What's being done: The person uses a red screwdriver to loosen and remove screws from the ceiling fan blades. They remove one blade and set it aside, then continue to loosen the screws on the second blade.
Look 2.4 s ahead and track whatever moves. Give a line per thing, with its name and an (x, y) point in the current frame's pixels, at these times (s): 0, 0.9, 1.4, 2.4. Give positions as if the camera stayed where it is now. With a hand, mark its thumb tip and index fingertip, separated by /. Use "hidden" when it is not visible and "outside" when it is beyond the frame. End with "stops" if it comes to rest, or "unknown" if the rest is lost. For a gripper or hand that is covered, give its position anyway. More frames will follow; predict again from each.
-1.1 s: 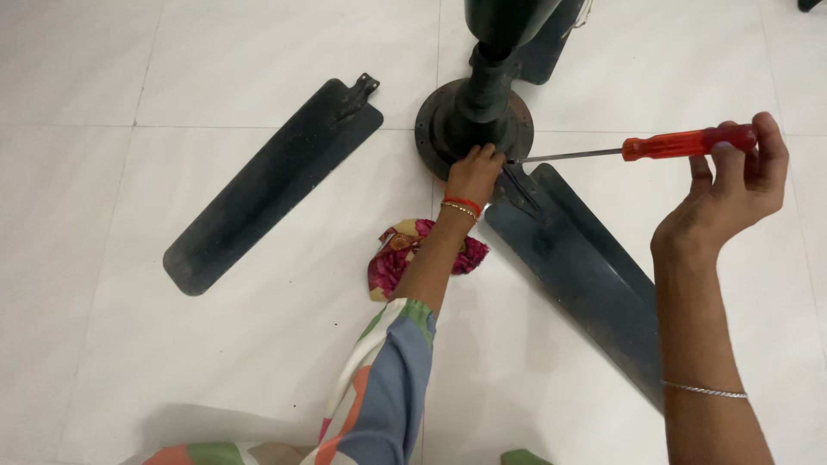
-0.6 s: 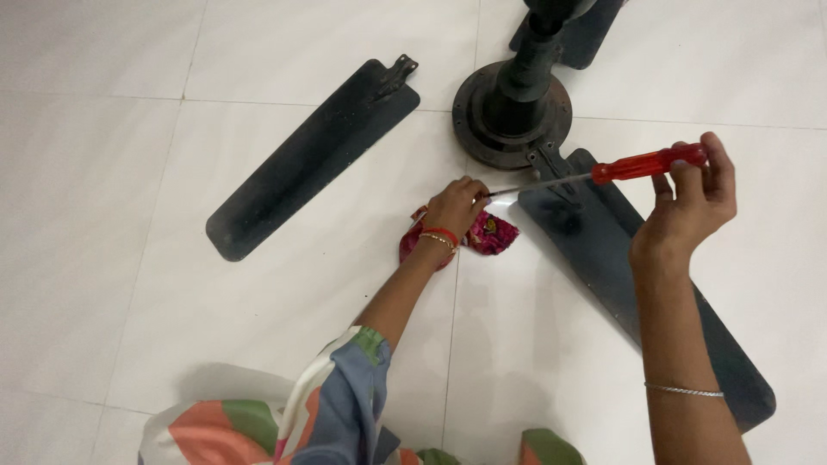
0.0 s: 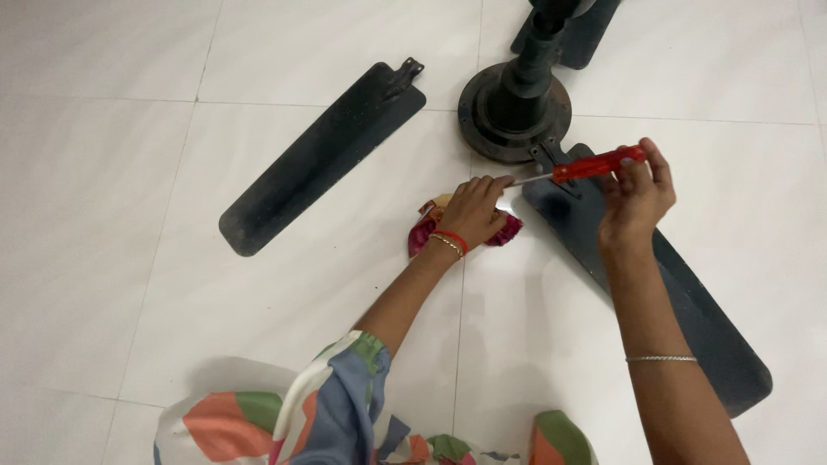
red-handled screwdriver: (576, 169) (505, 159) (412, 118) (325, 34)
dark ceiling fan blade: (659, 282) (641, 271) (557, 216) (364, 58)
left hand: (501, 212)/(508, 181) (497, 191)/(492, 202) (434, 148)/(445, 163) (338, 66)/(350, 70)
right hand: (632, 161)/(644, 139) (544, 221)/(535, 186) (454, 199)/(439, 156) (441, 84)/(439, 83)

